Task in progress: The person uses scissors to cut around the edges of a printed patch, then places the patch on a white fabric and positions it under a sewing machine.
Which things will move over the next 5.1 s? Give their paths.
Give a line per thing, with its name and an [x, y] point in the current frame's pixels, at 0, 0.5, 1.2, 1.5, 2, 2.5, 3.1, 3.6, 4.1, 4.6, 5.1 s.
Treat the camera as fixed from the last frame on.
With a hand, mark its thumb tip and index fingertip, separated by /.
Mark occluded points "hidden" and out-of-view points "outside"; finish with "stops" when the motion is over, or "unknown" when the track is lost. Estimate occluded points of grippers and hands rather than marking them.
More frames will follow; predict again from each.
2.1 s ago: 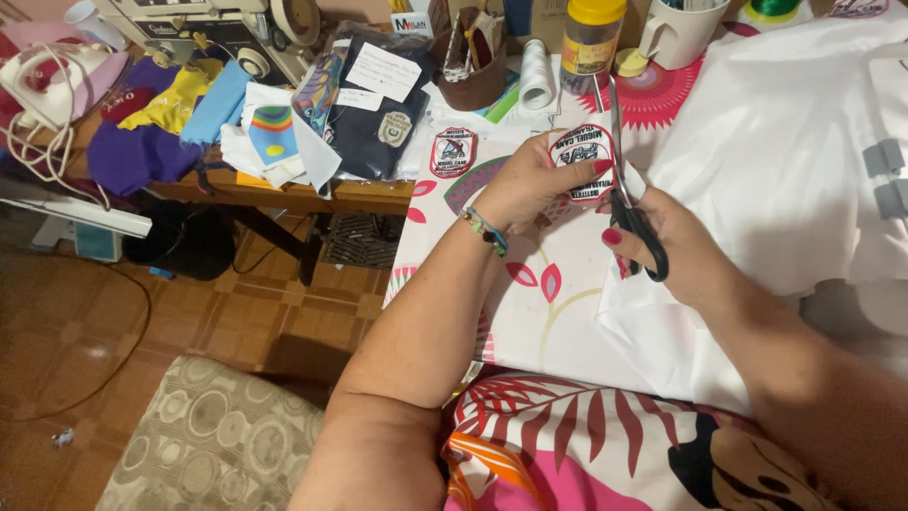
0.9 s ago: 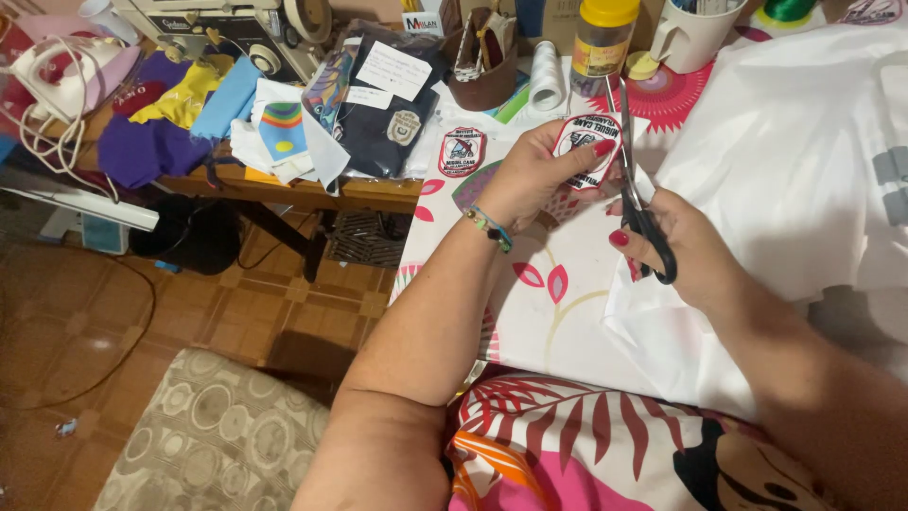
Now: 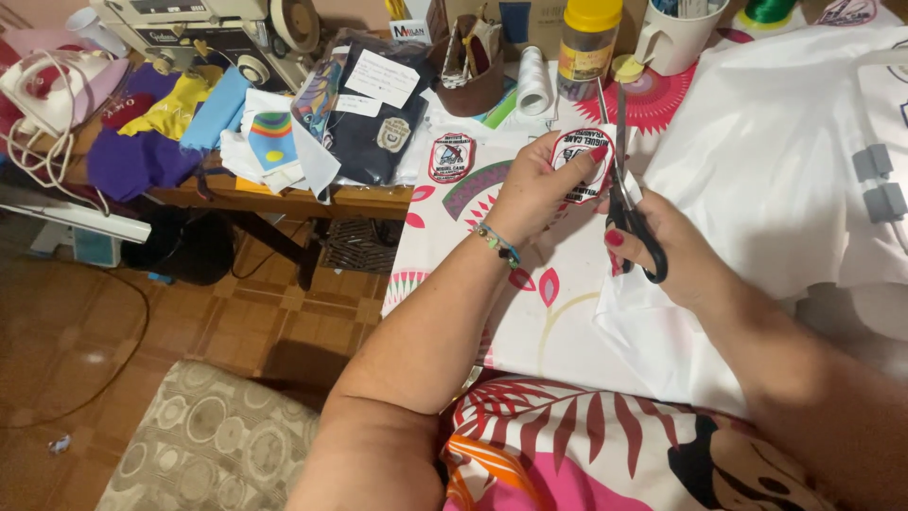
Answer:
red-bordered embroidered patch: [582, 165] [580, 164] [572, 160] [571, 161] [574, 167] [570, 175] [564, 170] [564, 172] [564, 178] [559, 175] [566, 153]
left hand: [594, 156]/[592, 146] [595, 155]/[594, 145] [595, 153]/[592, 145] [587, 146]/[586, 138] [589, 151]/[586, 146] [591, 166]/[590, 158] [580, 150]/[584, 153] [576, 151]/[580, 157] [583, 159]/[584, 164] [578, 157]/[575, 160] [586, 152]/[570, 136]
right hand: [606, 229]/[604, 212] [610, 230]/[610, 215] [602, 234]/[604, 215] [599, 238]/[602, 217] [604, 237]/[606, 217] [599, 243]/[603, 216] [596, 246]/[601, 223] [597, 247]/[600, 219] [597, 247]/[600, 219] [596, 249]/[601, 225] [600, 237]/[607, 216]

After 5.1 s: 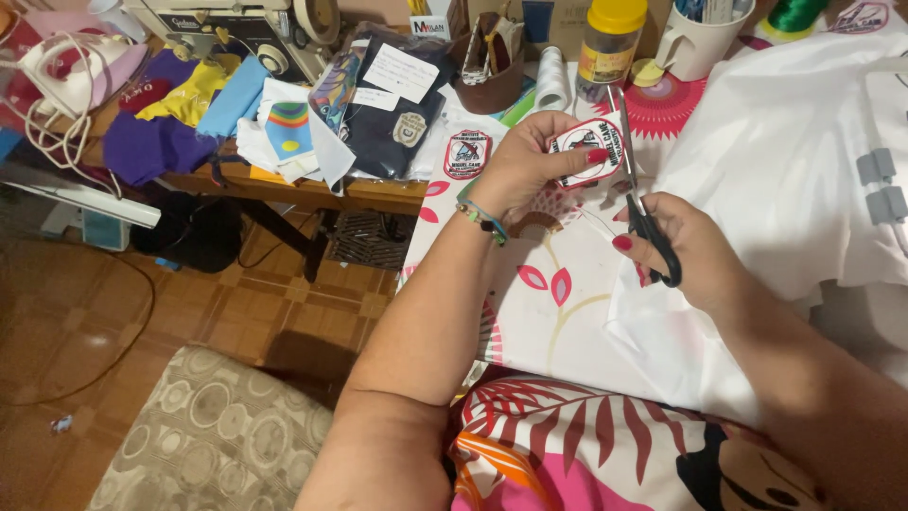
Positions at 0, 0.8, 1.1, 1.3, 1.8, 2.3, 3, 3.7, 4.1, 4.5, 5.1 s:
left hand: [608, 153]/[591, 136] [605, 144]/[618, 132] [613, 142]/[631, 158] [599, 144]/[608, 135] [600, 137]/[597, 131] [606, 133]/[598, 138] [614, 145]/[612, 156] [617, 140]/[612, 153] [613, 139]/[612, 146] stops

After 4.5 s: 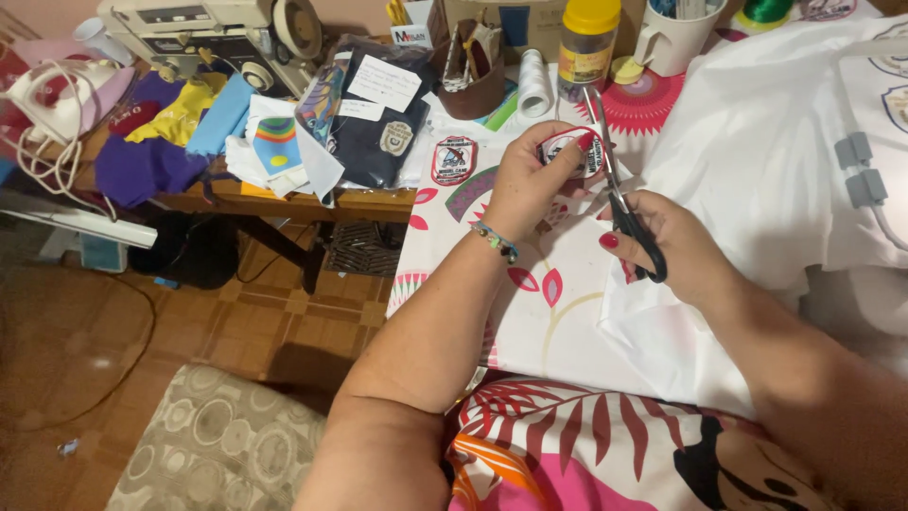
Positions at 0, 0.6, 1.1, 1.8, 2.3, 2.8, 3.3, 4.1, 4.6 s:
red-bordered embroidered patch: [572, 153] [574, 158] [575, 160] [574, 161] [575, 164] [571, 167] stops
left hand: [586, 142]/[586, 139] [589, 145]/[592, 140] [587, 154]/[590, 149] [592, 150]/[595, 146] [592, 153]/[594, 149] [586, 156]/[588, 153] [586, 160]/[588, 154] [581, 165]/[581, 159] [583, 168]/[585, 157]

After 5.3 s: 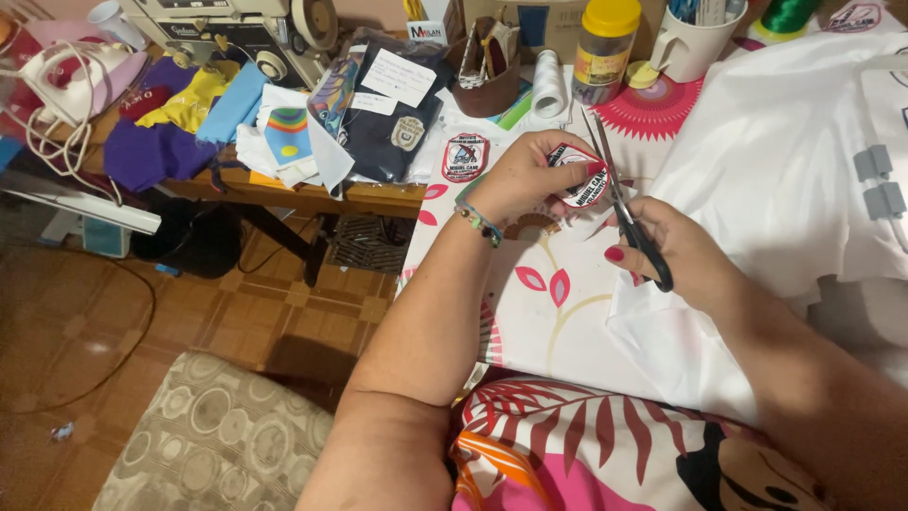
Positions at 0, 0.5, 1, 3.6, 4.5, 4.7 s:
red-bordered embroidered patch: [579, 173] [574, 174] [571, 175] [621, 219] [582, 151] [563, 145]
black-handled scissors: [623, 214] [621, 215] [619, 216] [682, 233] [660, 172] [602, 214]
left hand: [596, 170]/[598, 161] [595, 171]/[596, 158] [593, 174]/[592, 163] [402, 312]/[394, 313] [572, 132]/[596, 106] [535, 118]/[565, 98]
right hand: [607, 252]/[611, 224] [605, 254]/[611, 228] [604, 255]/[610, 230] [667, 228]/[678, 211] [620, 211]/[633, 181] [590, 264]/[594, 225]

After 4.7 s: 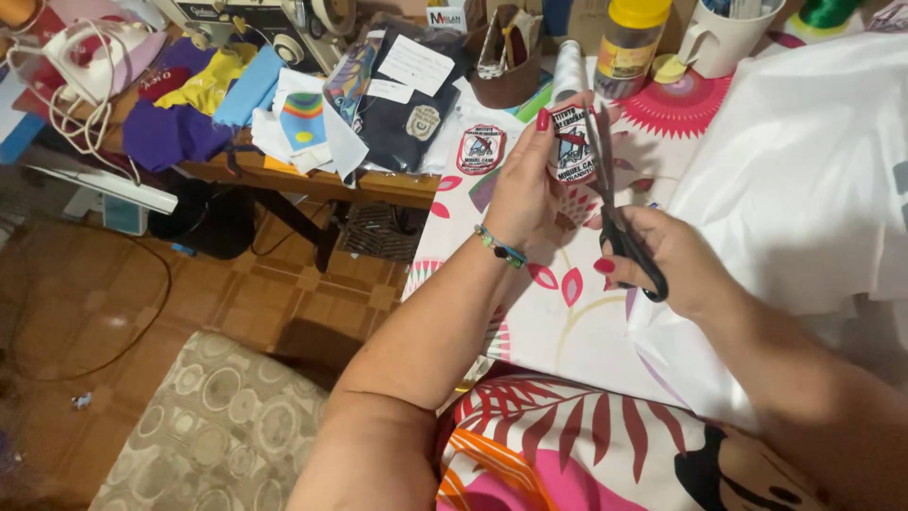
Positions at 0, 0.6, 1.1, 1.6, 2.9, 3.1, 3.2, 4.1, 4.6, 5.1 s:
red-bordered embroidered patch: [573, 143] [565, 148] [554, 139] [539, 130] [515, 121] [519, 122] [523, 120] [539, 103] stops
black-handled scissors: [610, 216] [602, 229] [613, 221] [597, 233] [597, 235] [598, 236] [598, 234] [602, 234] stops
left hand: [545, 115]/[578, 95] [557, 156]/[594, 108] [541, 139]/[573, 99] [525, 115]/[563, 85] [503, 110]/[535, 75] [507, 116]/[539, 77] [513, 118]/[543, 83] [534, 109]/[558, 107] [540, 120]/[556, 129] [541, 120]/[556, 125]
right hand: [595, 266]/[602, 226] [601, 271]/[592, 244] [602, 259]/[596, 235] [599, 274]/[587, 255] [602, 278]/[589, 259] [600, 278]/[591, 257] [602, 275]/[593, 255] [627, 265]/[588, 256] [624, 263]/[589, 254] [613, 267]/[591, 250]

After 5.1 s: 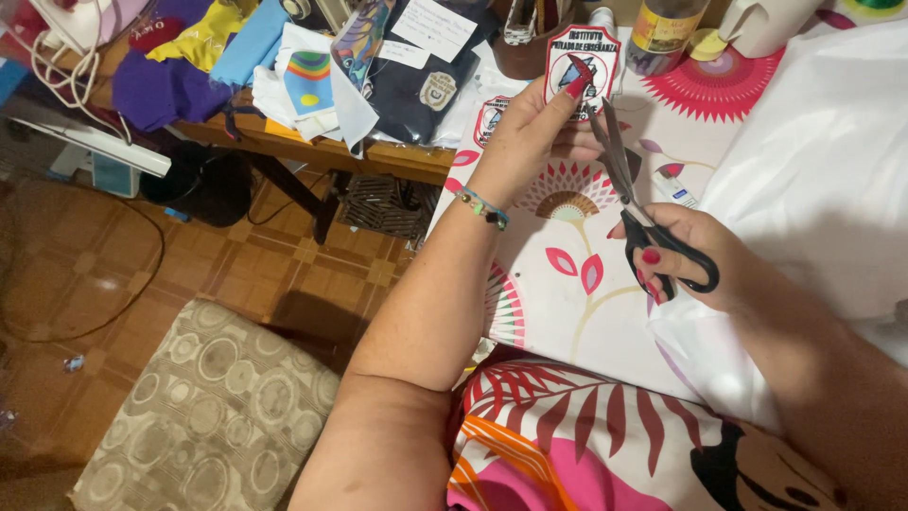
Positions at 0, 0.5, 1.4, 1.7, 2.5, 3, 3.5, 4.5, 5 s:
red-bordered embroidered patch: [582, 71] [583, 81] [579, 75] [584, 64] [594, 71] [591, 70] [600, 86] [647, 107] [670, 141]
black-handled scissors: [634, 213] [640, 203] [652, 198] [634, 209] [639, 208] [601, 253] [595, 271] stops
small white lighter: [672, 186] [672, 186] [672, 186] [672, 186] [672, 186] [672, 186] [672, 186] [682, 169] [731, 163]
left hand: [577, 90]/[592, 96] [581, 91]/[571, 128] [562, 82]/[588, 112] [565, 81]/[595, 88] [578, 89]/[600, 108] [568, 92]/[611, 92] [571, 107]/[611, 100] [621, 135]/[631, 139] [641, 161]/[650, 163]
right hand: [640, 255]/[615, 235] [619, 255]/[642, 219] [629, 252]/[641, 217] [624, 261]/[625, 232] [628, 258]/[628, 230] [609, 308]/[611, 260] [653, 318]/[601, 249] [680, 186]/[685, 168] [685, 161]/[687, 168]

